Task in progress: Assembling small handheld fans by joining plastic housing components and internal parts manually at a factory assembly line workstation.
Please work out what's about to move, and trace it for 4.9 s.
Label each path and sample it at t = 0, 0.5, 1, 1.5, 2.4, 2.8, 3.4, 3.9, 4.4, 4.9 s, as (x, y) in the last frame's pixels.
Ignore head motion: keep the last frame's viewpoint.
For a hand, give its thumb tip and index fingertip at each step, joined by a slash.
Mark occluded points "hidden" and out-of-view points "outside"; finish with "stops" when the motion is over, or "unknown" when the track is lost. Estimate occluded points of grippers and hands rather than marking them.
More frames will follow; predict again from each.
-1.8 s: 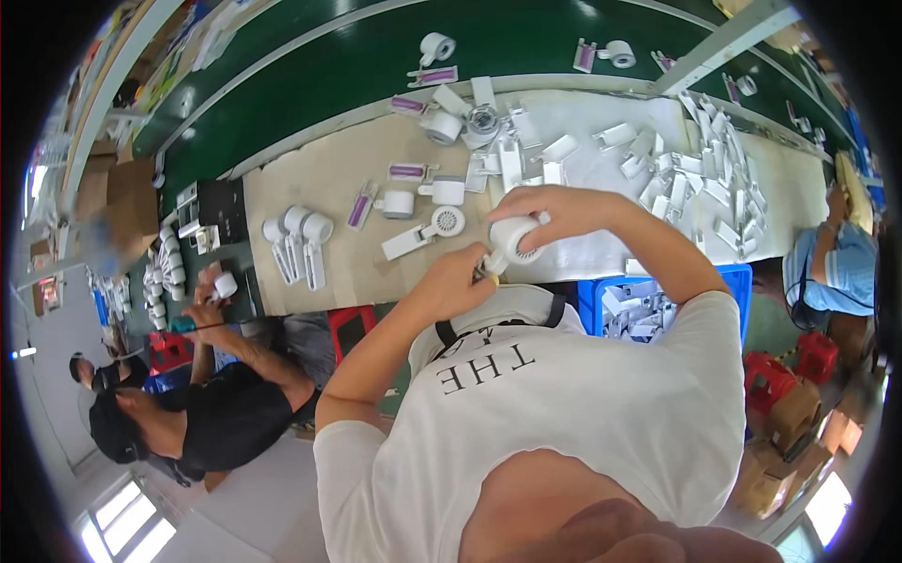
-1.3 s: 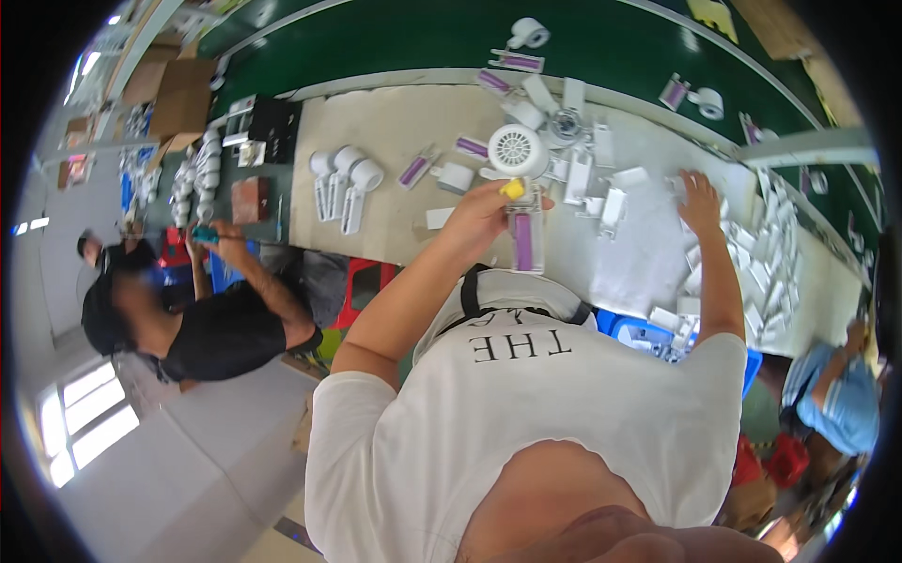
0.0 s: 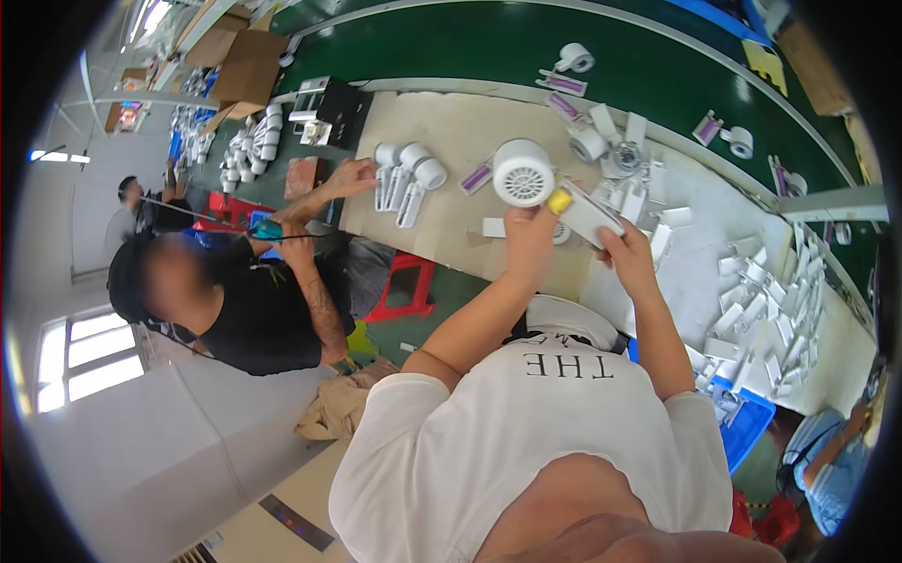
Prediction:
white handheld fan with purple battery: (550, 193) (464, 202) (429, 173) (421, 181) stops
white handheld fan with purple battery: (567, 69) (567, 69) (559, 65) (544, 181) (609, 255) (607, 258) (577, 272) (575, 211) (562, 192) (571, 199)
white plastic handle cover: (592, 218) (529, 210) (468, 205) (413, 203) stops
white plastic handle cover: hidden hidden hidden hidden hidden hidden hidden (669, 253) (672, 245) (638, 235)
left hand: (558, 196)/(557, 177) (467, 219)/(455, 216) (437, 177)/(424, 170) (517, 164)/(525, 159) (587, 259)/(594, 251) (571, 267)/(574, 255) (573, 273)/(574, 278) (574, 222)/(586, 222) (558, 197)/(571, 186) (562, 204)/(576, 190)
right hand: (592, 235)/(590, 232) (552, 157)/(553, 137) (553, 82)/(567, 82) (532, 213)/(553, 203) (671, 252)/(657, 232) (644, 278)/(636, 232) (631, 252)/(624, 235) (665, 237)/(674, 229) (695, 222)/(674, 191) (625, 247)/(638, 212)

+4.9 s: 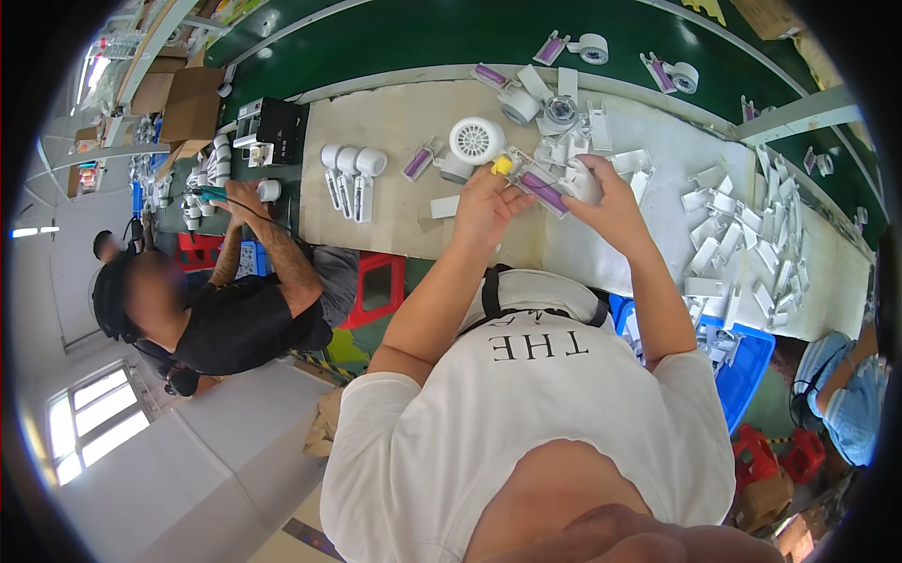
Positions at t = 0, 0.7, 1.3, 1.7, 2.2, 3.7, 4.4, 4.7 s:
white handheld fan with purple battery: (505, 160) (498, 165) (469, 155) (419, 159) (412, 139) (383, 196) (336, 163) (331, 165)
white handheld fan with purple battery: (575, 49) (575, 49) (575, 49) (575, 49) (575, 49) (575, 49) (485, 41) (444, 97)
white plastic handle cover: (582, 183) (535, 179) (524, 173) (471, 170) (465, 162) hidden hidden (326, 186)
left hand: (497, 168)/(511, 152) (504, 172)/(509, 159) (476, 158)/(479, 138) (421, 159)/(431, 142) (417, 141)/(426, 127) (385, 215)/(376, 201) (344, 178)/(325, 161) (407, 143)/(415, 126)
right hand: (571, 197)/(578, 160) (532, 193)/(526, 143) (535, 179)/(540, 182) (475, 181)/(492, 170) (462, 158)/(488, 157) (499, 167)/(496, 155) (520, 48)/(507, 24) (513, 86)/(456, 70)

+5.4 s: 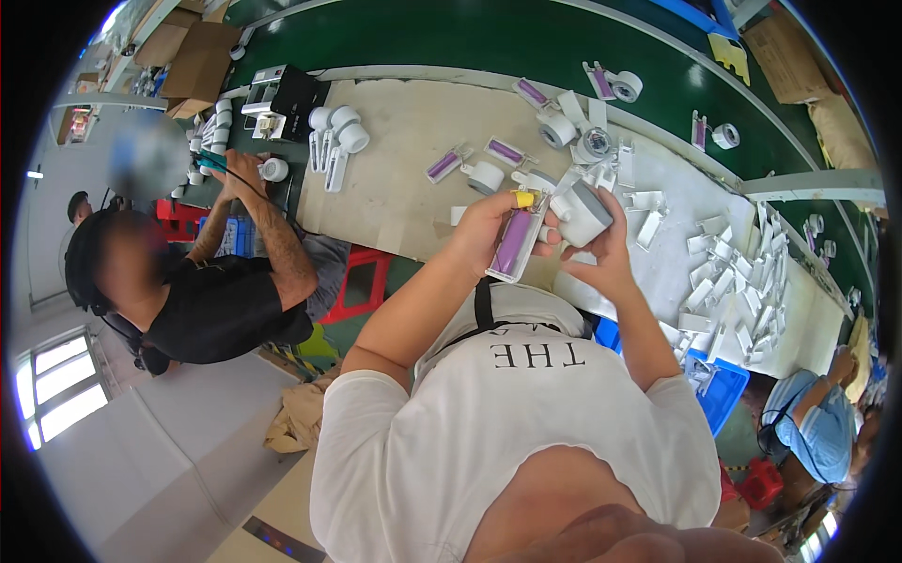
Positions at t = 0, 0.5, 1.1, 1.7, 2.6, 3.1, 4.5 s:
white handheld fan with purple battery: (550, 222) (593, 247) (601, 263) (575, 200) (553, 191) (487, 155) (370, 156)
white handheld fan with purple battery: (615, 84) (615, 84) (615, 84) (615, 84) (615, 84) (615, 84) (557, 226)
white plastic handle cover: (650, 228) (650, 228) (650, 228) (665, 224) (580, 211) (510, 194) (363, 179)
left hand: (522, 193)/(543, 199) (551, 250)/(555, 229) (546, 281)/(547, 261) (558, 203)/(568, 205) (541, 196)/(544, 175) (491, 161)/(497, 150) (543, 188)/(559, 192)
right hand: (574, 264)/(586, 187) (636, 233)/(632, 214) (597, 274)/(587, 223) (654, 226)/(663, 225) (586, 219)/(609, 184) (516, 215)/(529, 214) (614, 215)/(590, 184)

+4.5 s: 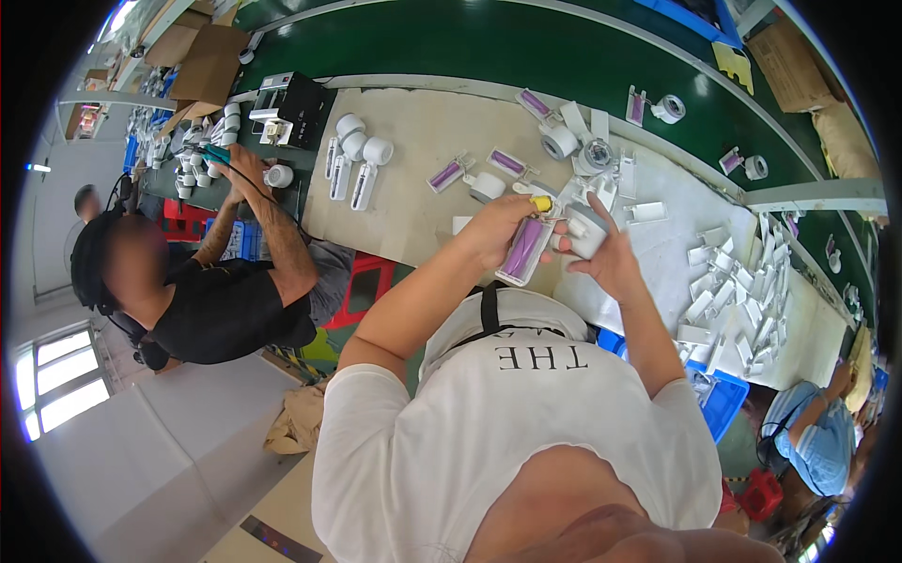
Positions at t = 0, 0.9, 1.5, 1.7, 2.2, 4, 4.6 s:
white handheld fan with purple battery: (555, 238) (600, 254) (577, 267) (582, 217) (562, 189) (495, 145) (504, 156)
white plastic handle cover: (645, 213) (645, 213) (645, 213) (637, 213) (600, 225) (530, 175) (620, 166)
left hand: (540, 201)/(557, 205) (571, 264)/(565, 239) (562, 270)/(563, 274) (568, 220)/(577, 216) (552, 193)/(557, 180) (494, 151)/(506, 144) (496, 156)/(513, 155)
right hand: (611, 228)/(588, 196) (637, 263)/(638, 229) (616, 246)/(597, 225) (642, 231)/(642, 204) (593, 253)/(602, 204) (574, 184)/(587, 158) (595, 192)/(604, 160)

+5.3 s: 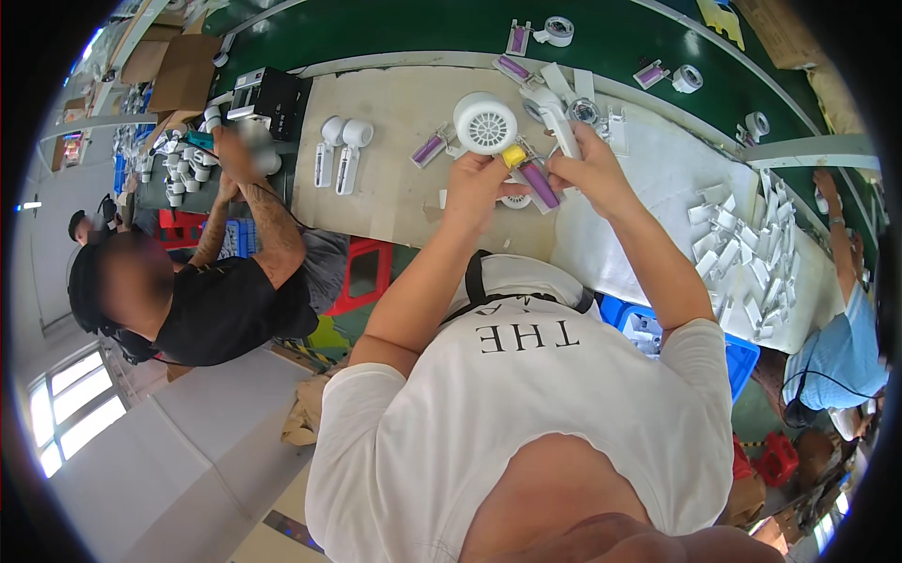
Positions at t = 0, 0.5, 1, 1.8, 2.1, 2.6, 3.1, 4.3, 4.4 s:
white handheld fan with purple battery: (507, 149) (499, 153) (475, 148) (373, 160) (373, 146) (367, 156) stops
white handheld fan with purple battery: (541, 35) (541, 35) (541, 35) (503, 29) (491, 29) (506, 121) (543, 220) (648, 267) (653, 288)
white plastic handle cover: (560, 127) (535, 167) (525, 162) hidden hidden (359, 177) (359, 177) hidden hidden
left hand: (513, 152)/(518, 142) (501, 155)/(508, 141) (478, 146)/(480, 130) (374, 172)/(365, 165) (384, 148)/(381, 140) (464, 130)/(498, 124) (515, 197)/(528, 190) (578, 264)/(581, 244) (581, 285)/(587, 266)
right hand: (550, 159)/(548, 135) (546, 182)/(540, 134) (542, 189)/(546, 171) (527, 58)/(516, 33) (526, 46)/(503, 29) (560, 131)/(525, 105) (591, 218)/(587, 166) (634, 267)/(628, 218) (632, 278)/(621, 235)

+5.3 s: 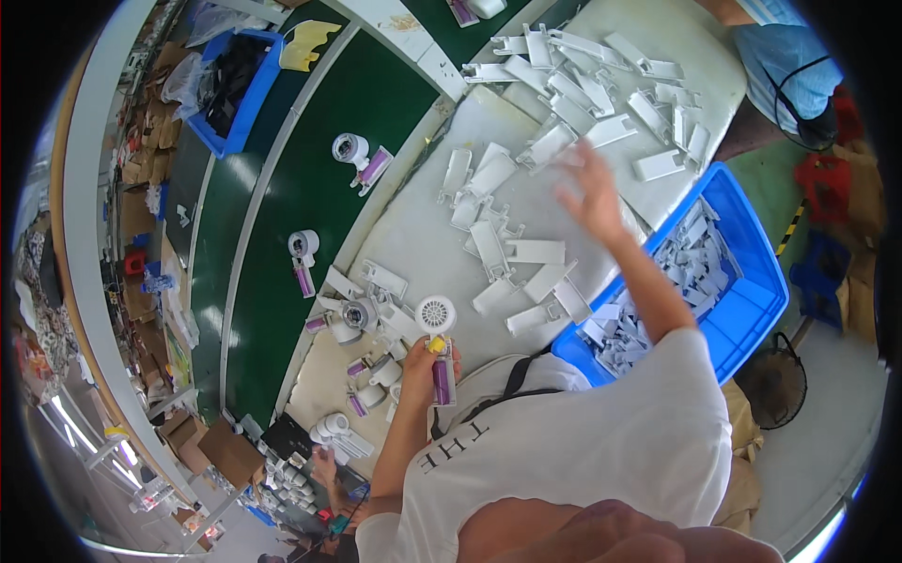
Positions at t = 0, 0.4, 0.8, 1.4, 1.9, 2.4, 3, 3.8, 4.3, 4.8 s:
white handheld fan with purple battery: (440, 342) (432, 344) (411, 366) (341, 430) (359, 424) (358, 427) (338, 452) (336, 435) (345, 421) (326, 446)
white handheld fan with purple battery: (303, 259) (303, 259) (303, 259) (303, 259) (303, 259) (303, 259) (303, 259) (303, 259) (291, 303) (307, 372)
white plastic handle cover: hidden hidden hidden hidden hidden (433, 268) (356, 437) (362, 432) (346, 448) (336, 458)
pile of white plastic covers: (571, 141) (579, 138) (505, 228) (456, 289) stops
left hand: (438, 340)/(448, 339) (435, 348)/(441, 336) (418, 364)/(424, 346) (360, 403)/(361, 381) (367, 419)/(363, 399) (370, 418)/(363, 400) (355, 422)/(349, 407) (352, 421)/(347, 409) (358, 423)/(352, 424) (320, 401)/(325, 385)
right hand: (558, 179)/(562, 151) (569, 75)/(585, 58) (492, 220)/(498, 188) (401, 404)/(397, 397) (407, 376)/(414, 370) (465, 235)/(451, 208) (382, 423)/(341, 418) (392, 421)/(392, 405) (298, 291)/(276, 298) (295, 374)/(289, 390)

